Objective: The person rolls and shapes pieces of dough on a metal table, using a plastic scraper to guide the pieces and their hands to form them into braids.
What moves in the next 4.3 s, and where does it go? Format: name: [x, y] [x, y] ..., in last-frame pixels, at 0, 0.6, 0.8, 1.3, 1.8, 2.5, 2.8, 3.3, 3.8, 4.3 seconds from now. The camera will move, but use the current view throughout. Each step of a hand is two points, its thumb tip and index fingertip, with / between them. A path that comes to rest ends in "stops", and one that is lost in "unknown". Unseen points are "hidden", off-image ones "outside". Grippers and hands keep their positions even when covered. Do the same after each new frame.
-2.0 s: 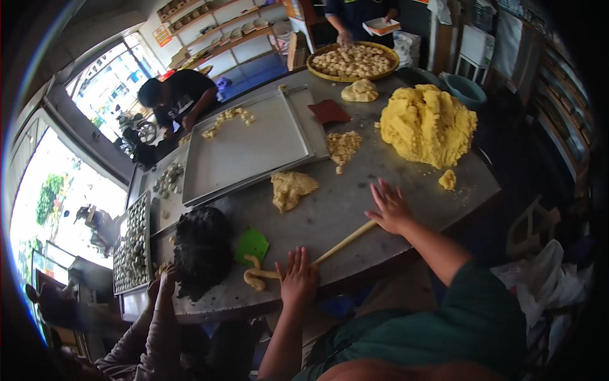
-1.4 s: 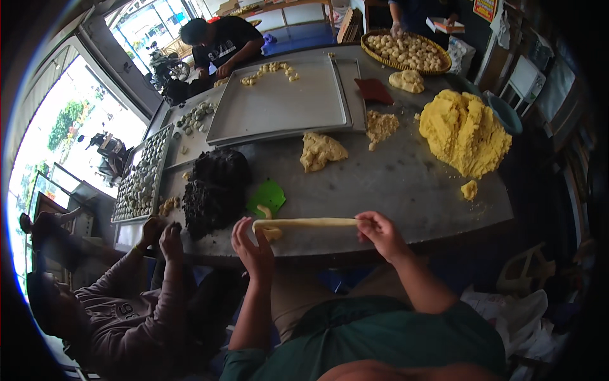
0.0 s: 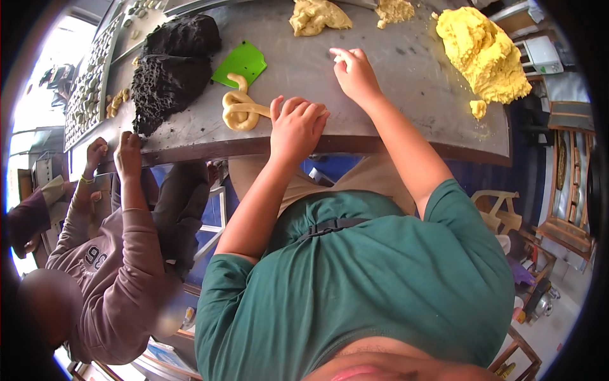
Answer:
small dough piece: [338, 59] [320, 45] stops
left hand: [326, 114]/[322, 109] [317, 119]/[312, 100] [316, 116]/[312, 101] [315, 119]/[312, 110] [311, 113]/[306, 108] [306, 118]/[302, 106] [308, 123]/[305, 117] [308, 112]/[303, 108] [306, 117]/[304, 98] [309, 122]/[306, 115]
right hand: [337, 61]/[332, 53] [311, 110]/[316, 105] [318, 104]/[324, 104] [318, 108]/[318, 101] [323, 55]/[321, 50] [311, 108]/[310, 100] [313, 108]/[313, 102] [325, 61]/[318, 52] [302, 115]/[308, 107] [311, 106]/[310, 98]

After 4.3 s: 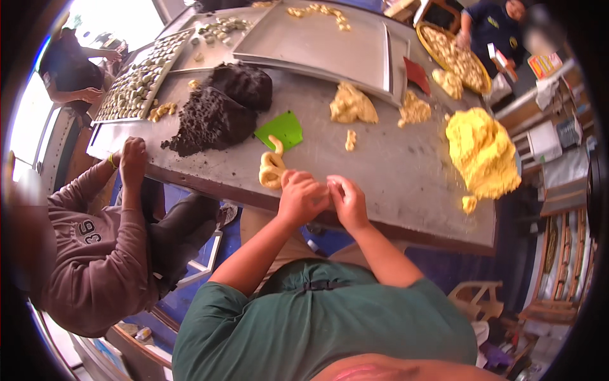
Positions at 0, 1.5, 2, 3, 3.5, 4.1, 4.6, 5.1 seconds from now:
right hand: [330, 184]/[331, 177] [327, 186]/[329, 181] [344, 159]/[343, 150] [337, 177]/[339, 172] [345, 175]/[351, 170] [329, 186]/[329, 179] [352, 170]/[354, 162] [343, 173]/[355, 153]

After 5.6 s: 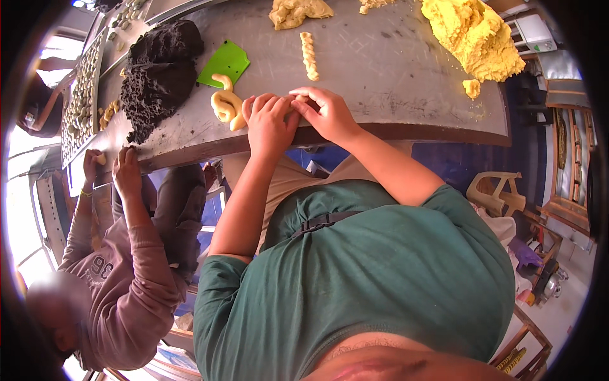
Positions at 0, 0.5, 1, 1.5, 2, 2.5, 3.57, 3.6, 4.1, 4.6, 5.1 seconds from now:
right hand: [296, 101]/[295, 97] [314, 88]/[315, 81] [299, 106]/[305, 105] [301, 107]/[299, 98] [322, 91]/[316, 86] [300, 108]/[300, 98] [321, 101]/[315, 89] [321, 101]/[315, 88] [310, 107]/[317, 81] [301, 112]/[297, 101] [320, 109]/[315, 99]

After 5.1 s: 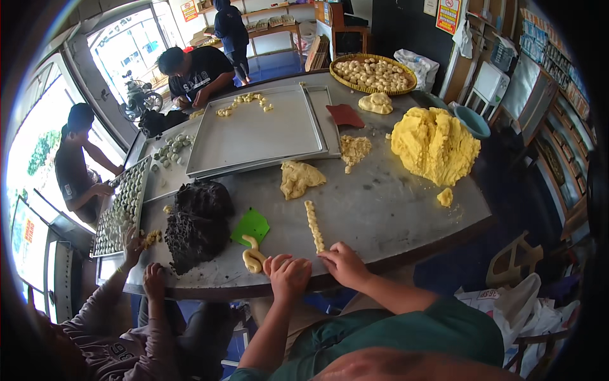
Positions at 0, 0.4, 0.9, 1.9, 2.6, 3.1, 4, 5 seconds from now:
right hand: [325, 261]/[320, 254] [323, 260]/[321, 254] [307, 270]/[305, 261] [324, 259]/[323, 251] [319, 203]/[315, 196] [318, 259]/[323, 258] [323, 242]/[318, 233] [314, 262]/[316, 259]

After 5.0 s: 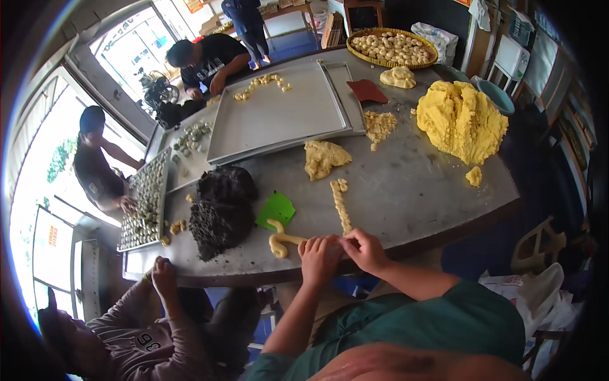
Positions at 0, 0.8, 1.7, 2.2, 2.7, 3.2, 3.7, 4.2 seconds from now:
long dough rope: [284, 238] [286, 236] [286, 236] [288, 233] [289, 237] [287, 251] [283, 249] [282, 252]
left hand: [340, 247]/[335, 236] [343, 253]/[340, 247] [345, 250]/[343, 242] [347, 242]/[343, 239] [350, 235]/[348, 229] [358, 248]/[355, 241] [348, 248]/[345, 239] [345, 246]/[342, 244]
right hand: [342, 242]/[345, 240] [353, 223]/[354, 215] [346, 242]/[344, 235] [349, 236]/[348, 226] [364, 191]/[359, 181] [358, 203]/[355, 195] [351, 238]/[351, 231] [349, 242]/[349, 235]

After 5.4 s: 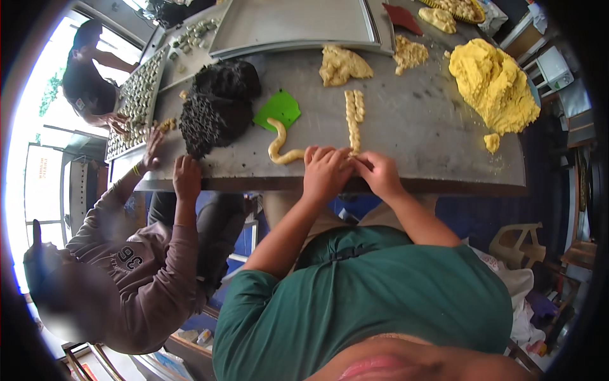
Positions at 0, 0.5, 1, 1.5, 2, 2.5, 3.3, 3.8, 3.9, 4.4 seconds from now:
right hand: [352, 165]/[354, 156] [355, 165]/[355, 151] [367, 143]/[365, 137] [370, 125]/[365, 117] [354, 158]/[355, 151] [350, 158]/[351, 151] [361, 146]/[363, 132] [353, 159]/[352, 151] [353, 161]/[352, 153] [370, 143]/[366, 137]

